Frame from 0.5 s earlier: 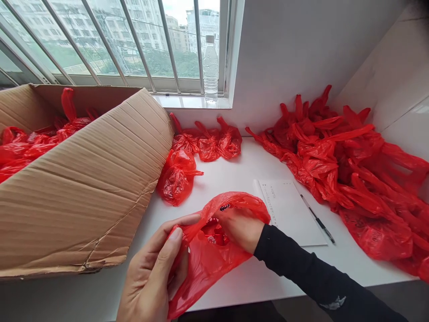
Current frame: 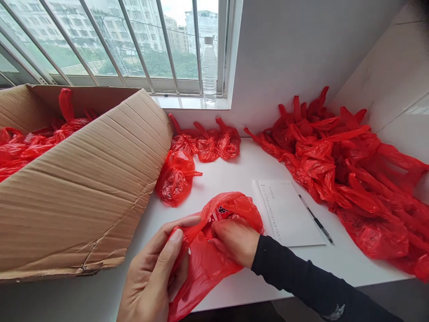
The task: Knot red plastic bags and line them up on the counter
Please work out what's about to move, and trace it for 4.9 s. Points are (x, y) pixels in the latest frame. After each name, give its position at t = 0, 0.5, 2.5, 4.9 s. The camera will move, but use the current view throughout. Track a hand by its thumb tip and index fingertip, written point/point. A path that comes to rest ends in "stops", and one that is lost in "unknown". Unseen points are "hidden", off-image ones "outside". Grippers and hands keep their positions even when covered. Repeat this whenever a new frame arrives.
red plastic bag with packets inside: (213, 246) (215, 244) (221, 241) (237, 271)
right hand: (217, 239)/(219, 241) (228, 234)/(223, 231) unknown

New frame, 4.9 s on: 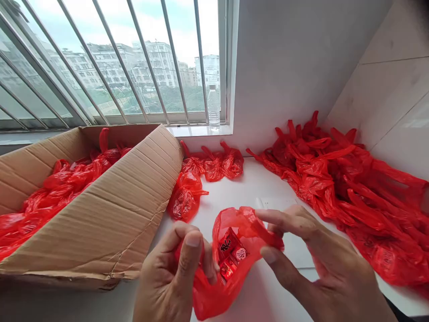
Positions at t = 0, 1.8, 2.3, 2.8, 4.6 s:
red plastic bag with packets inside: (231, 258) (224, 288) (225, 283) (237, 282) (231, 264)
right hand: (269, 245)/(259, 215) (239, 315)/(228, 258) (242, 251)/(240, 256) (229, 238)/(219, 239) (247, 234)/(248, 243)

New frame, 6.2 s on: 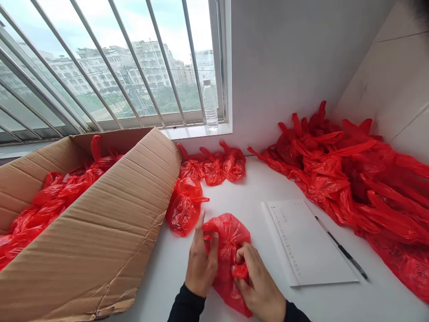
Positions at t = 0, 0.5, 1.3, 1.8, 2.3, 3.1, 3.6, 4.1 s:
red plastic bag with packets inside: (229, 255) (209, 195) (209, 188) (216, 194) stops
red plastic bag with long handles: (324, 173) (324, 173) (324, 173) (329, 166) (282, 169) (252, 288) (251, 292) (250, 292)
right hand: (235, 273)/(237, 269) (216, 201)/(215, 198) (240, 202)/(235, 189) (327, 157)/(332, 143) (314, 163)/(309, 160) (278, 282)/(271, 279) (275, 278)/(274, 275) (289, 266)/(291, 275)

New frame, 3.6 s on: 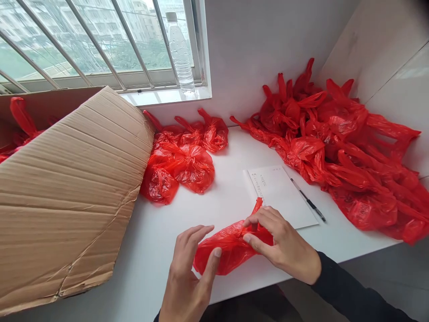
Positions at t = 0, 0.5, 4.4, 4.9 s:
red plastic bag with long handles: (228, 249) (227, 249) (235, 270) (224, 302)
left hand: (215, 251)/(214, 230) (199, 242)/(198, 240) (202, 256)/(214, 264) (234, 263)/(247, 277)
right hand: (249, 235)/(248, 232) (261, 224)/(262, 230) (270, 312)/(263, 262) unknown

